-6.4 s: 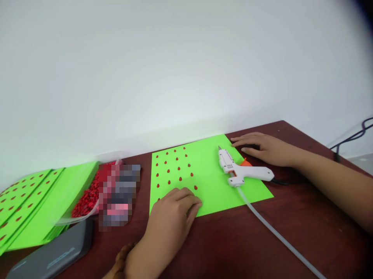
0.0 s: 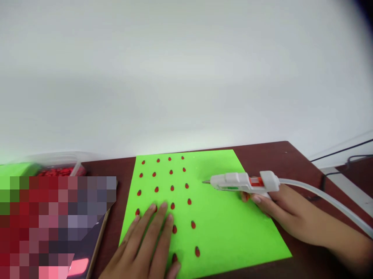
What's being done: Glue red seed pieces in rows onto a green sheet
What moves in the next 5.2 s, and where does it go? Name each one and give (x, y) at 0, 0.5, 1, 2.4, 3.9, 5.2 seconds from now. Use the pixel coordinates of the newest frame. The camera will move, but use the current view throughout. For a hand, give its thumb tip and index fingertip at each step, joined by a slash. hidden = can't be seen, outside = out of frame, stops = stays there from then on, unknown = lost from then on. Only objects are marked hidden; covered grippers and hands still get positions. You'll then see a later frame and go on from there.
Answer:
white hot glue gun: (245, 183) (240, 182) (243, 183) (251, 194) (288, 208) (266, 219)
left hand: (174, 256)/(172, 222) (174, 258)/(172, 220) (177, 239)/(172, 219) (184, 221)/(185, 188) stops
right hand: (252, 200)/(244, 200) (248, 196)/(244, 199) (257, 202)/(245, 202) (262, 212)/(248, 204) (303, 228)/(289, 222) (272, 238)/(261, 234)

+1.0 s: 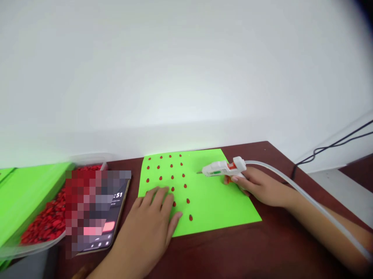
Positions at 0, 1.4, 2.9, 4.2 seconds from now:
white hot glue gun: (225, 168) (232, 176) (254, 180) (241, 191)
left hand: (177, 209)/(173, 199) (182, 200)/(183, 177) stops
right hand: (232, 178)/(228, 184) (238, 186)/(231, 185) (261, 189)/(258, 192) (242, 200)/(240, 204)

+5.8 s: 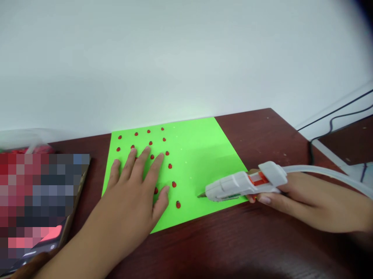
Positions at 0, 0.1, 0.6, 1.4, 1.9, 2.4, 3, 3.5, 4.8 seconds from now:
white hot glue gun: (248, 184) (247, 184) (247, 185) (241, 156) (237, 152) stops
right hand: (254, 198)/(249, 201) (254, 199)/(246, 202) (253, 201)/(257, 205) (251, 166)/(238, 152) (241, 206)/(220, 188) (232, 203)/(219, 189) (219, 215)/(209, 193) (220, 208)/(209, 192) (208, 171)/(197, 166)

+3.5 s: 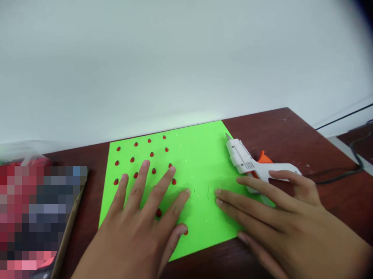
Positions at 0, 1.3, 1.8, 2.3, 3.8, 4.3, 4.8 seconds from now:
left hand: (185, 227)/(190, 196) (188, 206)/(188, 182) (187, 199)/(186, 183) (175, 186)/(182, 168) (171, 179)/(177, 172) unknown
right hand: (232, 233)/(217, 211) (217, 189)/(203, 180) (216, 187)/(207, 182) (221, 163)/(201, 162) (209, 169)/(202, 169) unknown

